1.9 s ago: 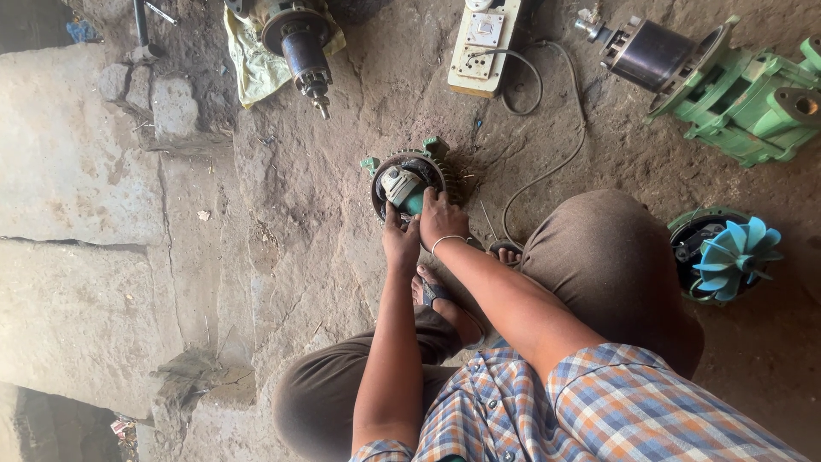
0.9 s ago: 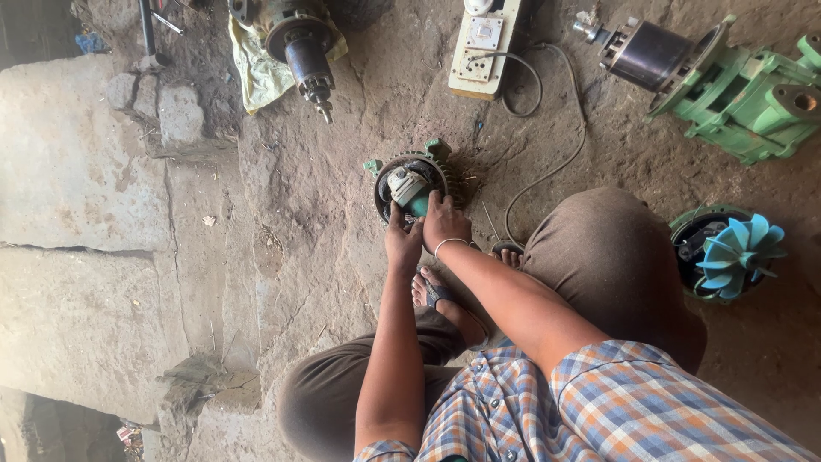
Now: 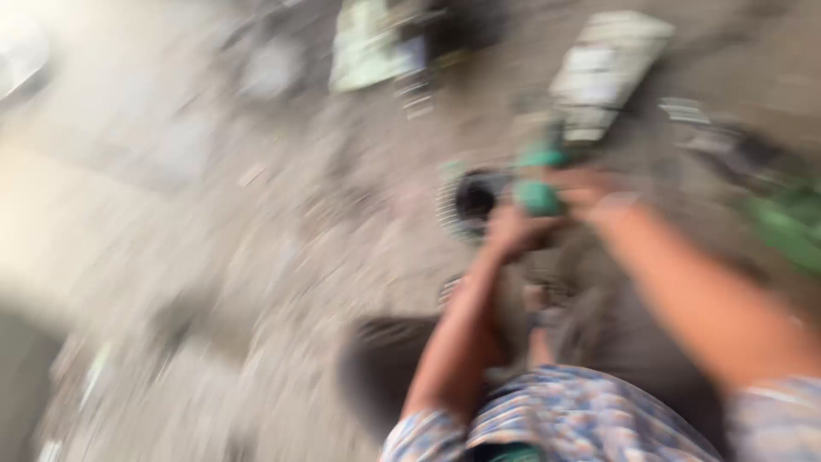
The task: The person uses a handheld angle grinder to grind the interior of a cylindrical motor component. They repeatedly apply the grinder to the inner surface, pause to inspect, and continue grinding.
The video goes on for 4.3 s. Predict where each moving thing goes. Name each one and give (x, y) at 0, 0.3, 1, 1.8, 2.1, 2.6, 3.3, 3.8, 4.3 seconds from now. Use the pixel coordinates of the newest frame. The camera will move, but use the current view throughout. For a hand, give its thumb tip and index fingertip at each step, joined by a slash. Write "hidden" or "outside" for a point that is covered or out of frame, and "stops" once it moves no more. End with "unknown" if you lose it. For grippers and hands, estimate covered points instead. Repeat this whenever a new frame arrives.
green angle grinder: (540, 164) (535, 153) (526, 132) (619, 95) (632, 86) (658, 69) (721, 107) (703, 80) (584, 141)
green finned motor stator housing: (477, 203) (477, 203) (477, 203) (477, 203) (477, 203) (477, 203) (504, 203) (490, 200) (490, 200)
right hand: (565, 165)/(561, 148) (397, 148)/(415, 129) (572, 114)/(563, 130) (615, 107)/(607, 92) unknown

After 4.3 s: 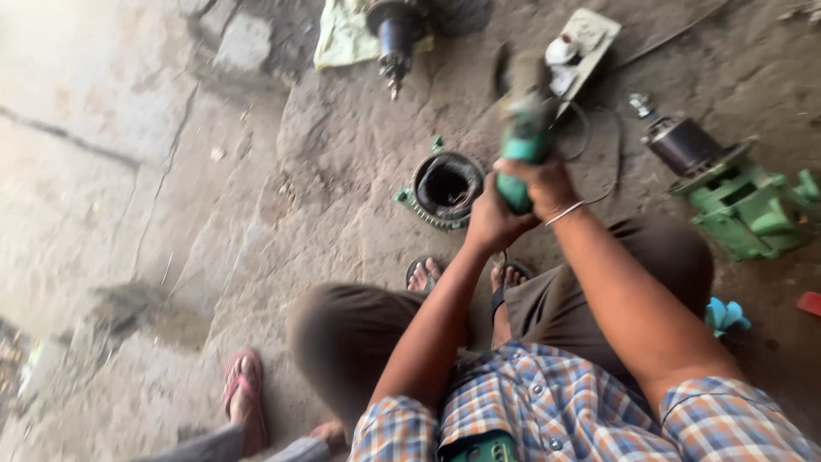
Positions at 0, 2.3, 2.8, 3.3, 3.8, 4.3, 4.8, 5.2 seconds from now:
green angle grinder: (522, 135) hidden hidden (512, 115) (530, 121) (509, 131) (493, 137) (490, 138)
left hand: (540, 213)/(500, 169) (121, 345)/(96, 319) (426, 160)/(390, 132) (530, 195)/(478, 122) (531, 189)/(476, 132) (520, 195)/(472, 148) (513, 196)/(465, 153) (509, 202)/(461, 164)

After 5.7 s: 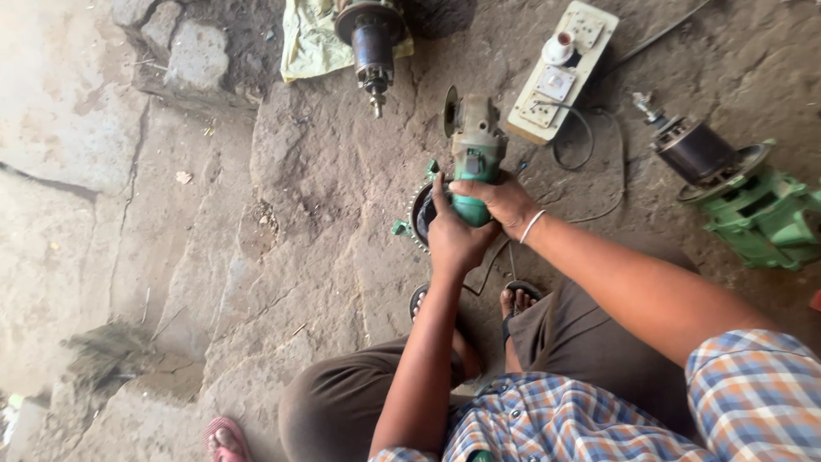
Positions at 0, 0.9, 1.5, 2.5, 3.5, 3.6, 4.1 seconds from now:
green angle grinder: (475, 160) (452, 188) (449, 191) (460, 197) (454, 199) stops
left hand: (496, 218)/(437, 181) (481, 236)/(453, 217) (478, 237)/(450, 219) (463, 246)/(431, 212) stops
right hand: (458, 189)/(460, 179) (573, 113)/(562, 82) (556, 100)/(561, 89) (547, 116)/(548, 112) (568, 114)/(575, 106) (560, 119)/(567, 106) (562, 100)/(561, 90)

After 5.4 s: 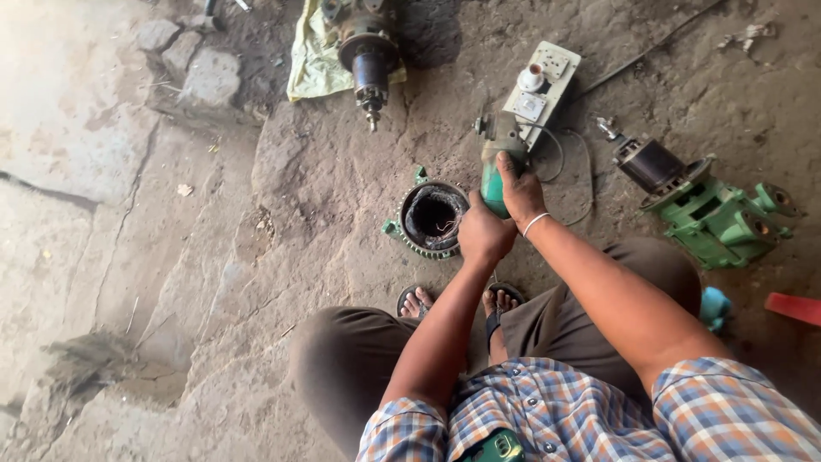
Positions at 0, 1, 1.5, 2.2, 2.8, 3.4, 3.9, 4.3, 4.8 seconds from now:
green angle grinder: (503, 162) (525, 178) (472, 206) (458, 220) (456, 217) stops
left hand: (517, 212)/(481, 199) (494, 235)/(483, 227) (459, 234)/(437, 250) (480, 229)/(450, 240) (476, 227)/(447, 238) (474, 225)/(446, 236) (472, 225)/(444, 236) stops
right hand: (501, 154)/(495, 166) (509, 192)/(511, 179) (476, 236)/(486, 202) (479, 224)/(478, 217) (476, 217)/(477, 217) (470, 205)/(477, 218) stops

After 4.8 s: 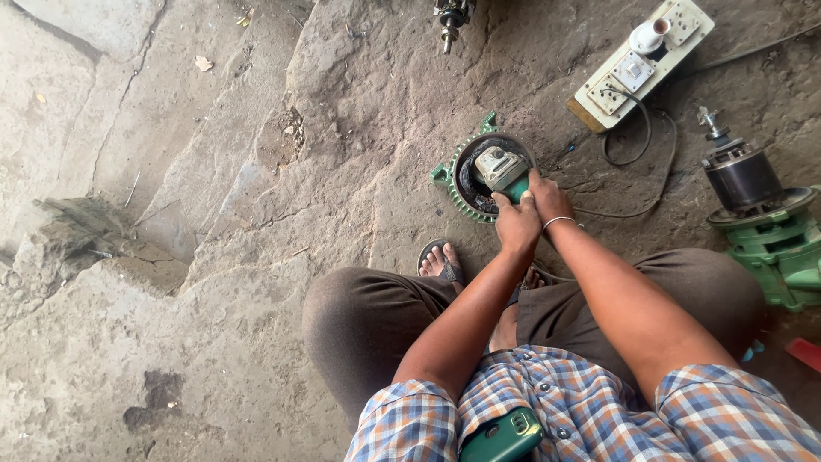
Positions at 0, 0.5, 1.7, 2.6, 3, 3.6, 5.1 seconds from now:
green angle grinder: (508, 176) (506, 176) (486, 181) (486, 179) (488, 178) (487, 180) (480, 182)
left hand: (527, 194)/(489, 193) (523, 194)/(487, 192) (491, 202)/(480, 191) (488, 201)/(480, 190) (494, 199)/(483, 186) (488, 201)/(476, 189) (476, 201)/(467, 187)
right hand: (528, 170)/(530, 181) (528, 168)/(526, 182) (496, 194)/(507, 185) (489, 198)/(503, 190) (491, 197)/(506, 188) (485, 200)/(505, 189) (467, 205)/(493, 196)

